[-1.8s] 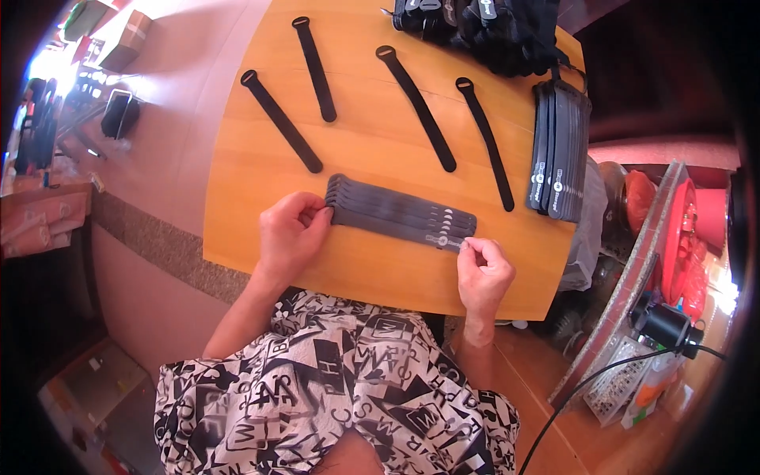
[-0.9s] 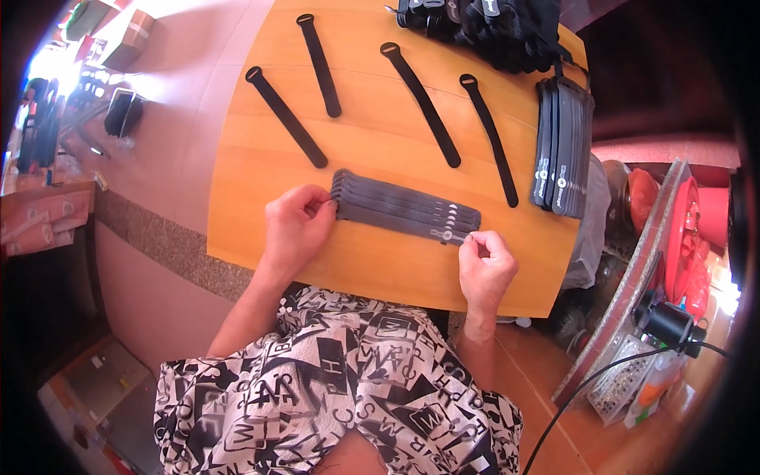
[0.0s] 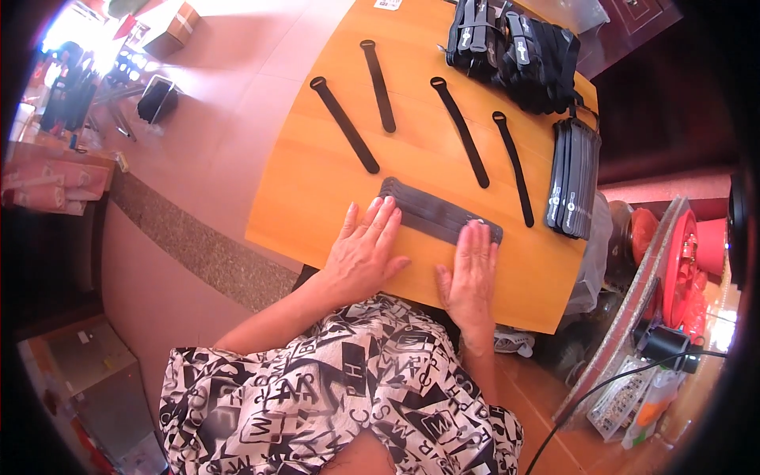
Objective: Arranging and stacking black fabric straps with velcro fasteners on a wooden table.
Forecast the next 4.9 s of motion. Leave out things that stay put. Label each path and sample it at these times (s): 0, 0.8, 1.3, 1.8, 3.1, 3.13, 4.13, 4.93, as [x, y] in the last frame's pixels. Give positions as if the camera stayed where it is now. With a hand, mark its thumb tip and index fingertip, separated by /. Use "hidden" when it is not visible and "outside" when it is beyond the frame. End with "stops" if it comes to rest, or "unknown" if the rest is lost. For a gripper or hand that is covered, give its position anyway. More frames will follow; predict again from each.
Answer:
black velcro strap: [344, 123] [335, 107] [322, 214] [382, 259] [433, 239] stops
left hand: [403, 256]/[397, 210] [292, 202]/[298, 195] [282, 190]/[289, 175] [338, 233]/[354, 217] [368, 219]/[367, 220] [369, 219]/[367, 218] [365, 215]/[363, 214] [365, 212]/[361, 213]
right hand: [443, 263]/[470, 229] [359, 143]/[359, 133] [363, 223]/[365, 224] [435, 280]/[435, 271] [494, 262]/[493, 257] [493, 261]/[493, 256] [487, 258]/[489, 256] [486, 253]/[491, 254]

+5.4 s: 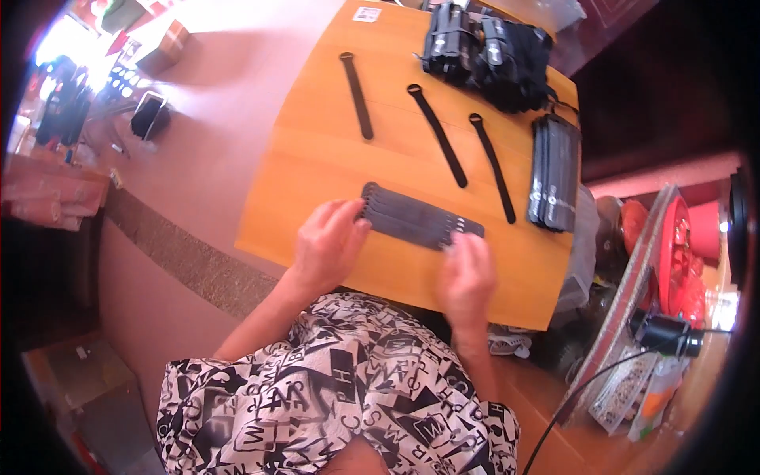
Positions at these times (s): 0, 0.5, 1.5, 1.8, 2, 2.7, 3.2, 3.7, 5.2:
black velcro strap: [441, 134] [441, 134] [388, 240] [399, 264] [409, 258] [413, 242] stops
left hand: [369, 227]/[358, 207] [397, 251]/[383, 202] [345, 232]/[344, 202] [346, 244]/[349, 239] [349, 242]/[350, 236] [354, 224]/[352, 221] [353, 225]/[351, 217] [355, 225]/[353, 218] [354, 224]/[348, 213]
right hand: [448, 253]/[456, 237] [445, 266]/[471, 230] [433, 254]/[432, 248] [450, 286]/[448, 275] [468, 277]/[466, 273] [477, 260]/[476, 265] [476, 260]/[476, 264] [476, 260]/[477, 264] [476, 258]/[491, 251]

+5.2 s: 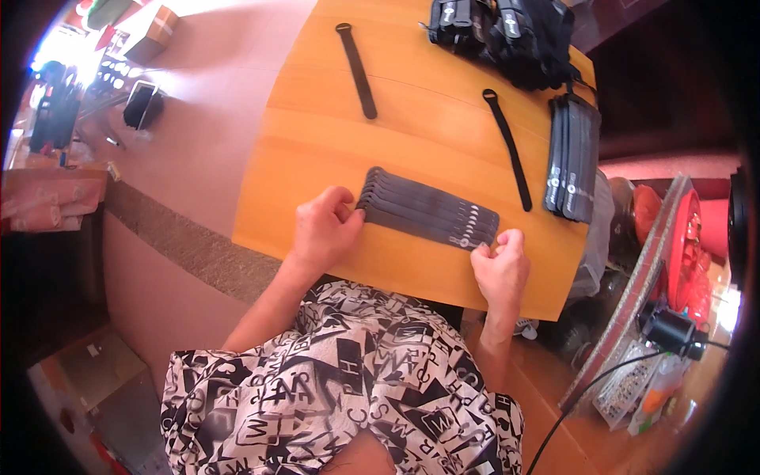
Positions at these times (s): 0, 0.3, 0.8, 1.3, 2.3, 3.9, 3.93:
black velcro strap: [512, 147] [512, 147] [512, 147] [507, 131] [418, 245] [418, 236] [418, 236]
left hand: [357, 213]/[351, 201] [343, 194]/[335, 172] [419, 223]/[418, 180] [347, 210]/[348, 180] [349, 228]/[351, 219] [352, 215]/[351, 212] [352, 215]/[351, 212]
right hand: [488, 247]/[504, 240] [479, 234]/[492, 216] [448, 226]/[470, 191] [510, 148]/[521, 144] [480, 268]/[476, 261] [483, 253]/[485, 251] [482, 253]/[484, 251]

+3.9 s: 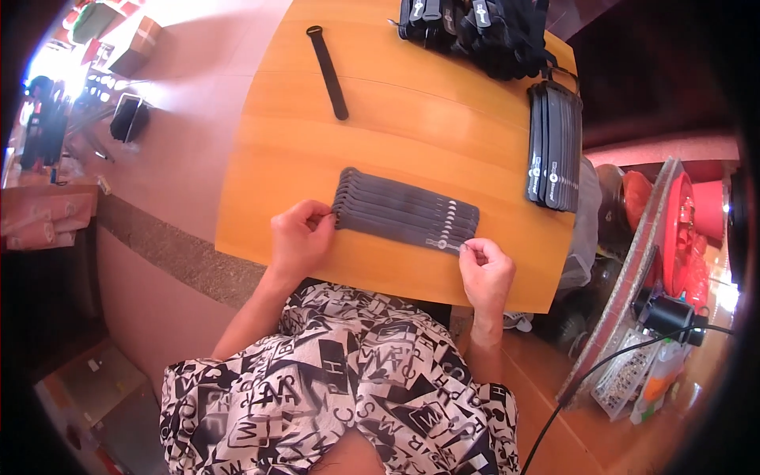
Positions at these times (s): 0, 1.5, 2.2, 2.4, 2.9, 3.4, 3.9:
black velcro strap: [328, 72] [328, 72] [328, 72] [321, 66] [358, 77] [347, 90] [347, 90]
left hand: [331, 217]/[330, 214] [342, 204]/[330, 174] [356, 133]/[345, 118] [341, 102]/[325, 97] [354, 97]/[339, 80] [419, 13]/[394, 3] [452, 7]/[445, 14]
right hand: [465, 249]/[468, 247] [430, 224]/[441, 201] [436, 229]/[456, 192] [438, 228]/[460, 192] [439, 226]/[459, 197] [557, 48]/[570, 50] [529, 24]/[515, 25]

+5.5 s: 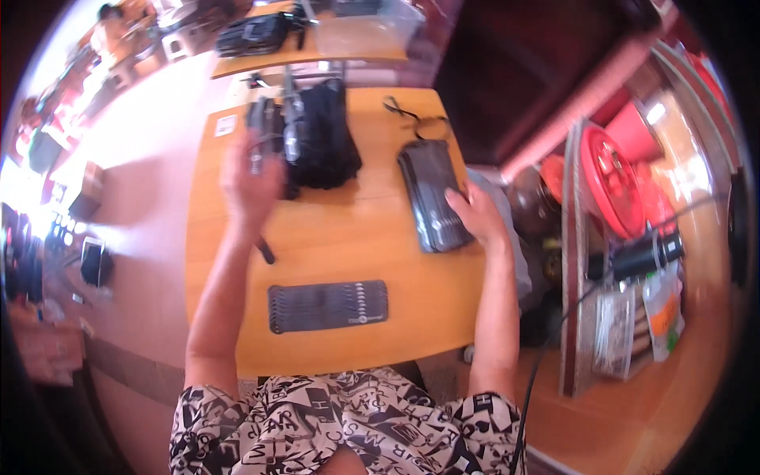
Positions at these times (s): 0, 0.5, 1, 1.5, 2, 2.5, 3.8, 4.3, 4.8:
black velcro strap: [260, 245] [260, 245] [260, 245] [260, 245] [260, 245] [246, 225] [268, 236] [316, 254] [302, 353]
thick stack of gray straps: [436, 195] [435, 207] [516, 190] [443, 200] [423, 207] stops
small tan stick: hidden hidden hidden hidden [198, 317] [198, 317] [192, 276] [236, 251] [236, 251]
left hand: [273, 161]/[258, 138] [435, 221]/[431, 223] [407, 216]/[405, 195] [298, 374]/[293, 360] [338, 402]/[338, 388] [245, 364]/[251, 362] [199, 294]/[193, 279] [269, 270]/[256, 237] [274, 371]/[282, 349]
right hand: [449, 194]/[451, 183] [448, 212]/[447, 208] [545, 202]/[530, 184] [459, 199]/[456, 192] [395, 216]/[396, 199] [275, 263]/[266, 233] [301, 237]/[293, 229] [345, 266]/[342, 257] [351, 330]/[345, 324]

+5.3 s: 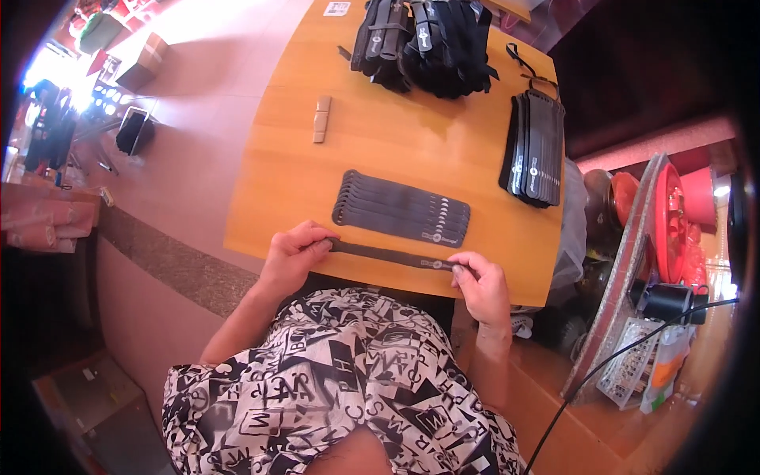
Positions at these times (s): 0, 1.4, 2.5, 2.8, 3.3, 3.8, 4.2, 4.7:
black velcro strap: [392, 255] [394, 236] [395, 235] [397, 236] [395, 236] stops
left hand: [329, 246]/[336, 240] [333, 222]/[328, 221] [336, 221]/[331, 220] [339, 221]/[335, 217] [334, 220]/[326, 218] [373, 198]/[372, 158] [395, 215]/[390, 171] [316, 130]/[323, 108]
right hand: [456, 269]/[452, 265] [453, 251]/[455, 249] [456, 250]/[457, 248] [458, 251]/[461, 250] [453, 247]/[468, 240] [376, 204]/[382, 179] [418, 226]/[432, 186] [416, 227]/[432, 189]

